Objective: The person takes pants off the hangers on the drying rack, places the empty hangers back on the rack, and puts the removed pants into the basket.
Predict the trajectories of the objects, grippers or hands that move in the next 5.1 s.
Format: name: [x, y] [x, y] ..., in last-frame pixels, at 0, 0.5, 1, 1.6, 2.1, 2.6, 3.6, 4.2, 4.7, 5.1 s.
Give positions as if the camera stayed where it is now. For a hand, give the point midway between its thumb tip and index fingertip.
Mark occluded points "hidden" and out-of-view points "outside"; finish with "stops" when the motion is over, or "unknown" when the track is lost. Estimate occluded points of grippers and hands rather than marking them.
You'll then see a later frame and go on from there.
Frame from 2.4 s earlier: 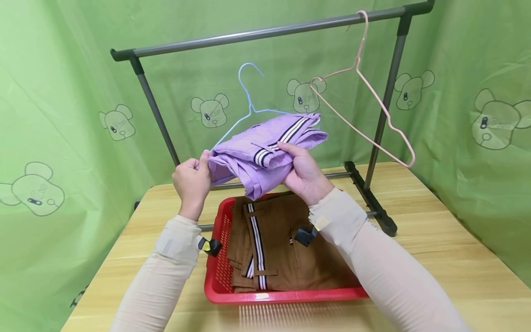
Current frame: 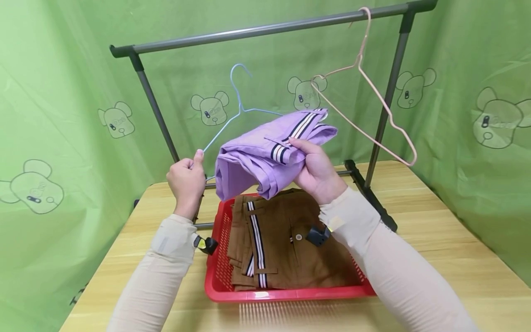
light blue wire hanger: [241, 118] [240, 121] [239, 124] [238, 126] [235, 126] [229, 128] stops
folded purple pants: [270, 153] [269, 160] [264, 168] [261, 178] [257, 188] [254, 196] [251, 209] [255, 215] [261, 218] [261, 221]
left hand: [214, 162] [213, 161] [210, 161] [210, 160] [207, 160] [202, 161] stops
right hand: [301, 135] [299, 142] [296, 151] [291, 159] [286, 167] [283, 174] [274, 188] [276, 198] [280, 201] [281, 201]

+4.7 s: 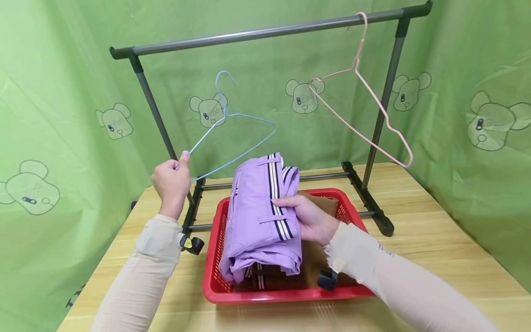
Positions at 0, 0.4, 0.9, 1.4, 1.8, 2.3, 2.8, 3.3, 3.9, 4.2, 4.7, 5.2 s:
light blue wire hanger: [228, 131] [228, 130] [229, 131] [230, 131] [232, 131] [231, 130] [229, 121] [225, 112] [224, 108] [224, 106] [218, 99] [213, 95]
folded purple pants: [260, 219] [260, 222] [268, 229] [277, 233] [284, 235] [287, 235] [290, 236] [292, 236] stops
left hand: [200, 162] [200, 162] [200, 162] [201, 163] [202, 162] [201, 161] [197, 158] [194, 153] [192, 151] [192, 149] [187, 144] [182, 141]
right hand: [279, 202] [279, 202] [284, 211] [298, 218] [306, 215] [313, 218] [319, 221] [321, 222] [316, 202] [315, 202] [320, 206] [317, 207]

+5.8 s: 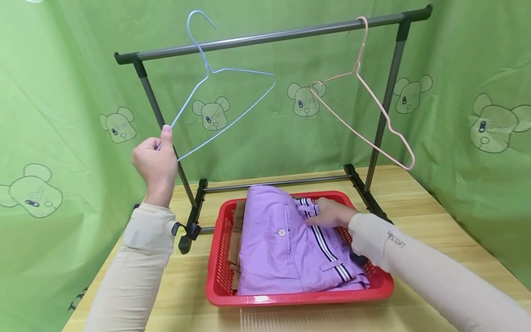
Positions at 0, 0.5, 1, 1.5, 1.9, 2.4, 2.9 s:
light blue wire hanger: [214, 93] [214, 91] [214, 95] [214, 99] [218, 101] [216, 106] [217, 107]
right hand: [322, 220] [320, 213] [319, 222] [319, 217] [311, 204] [294, 214] [290, 221]

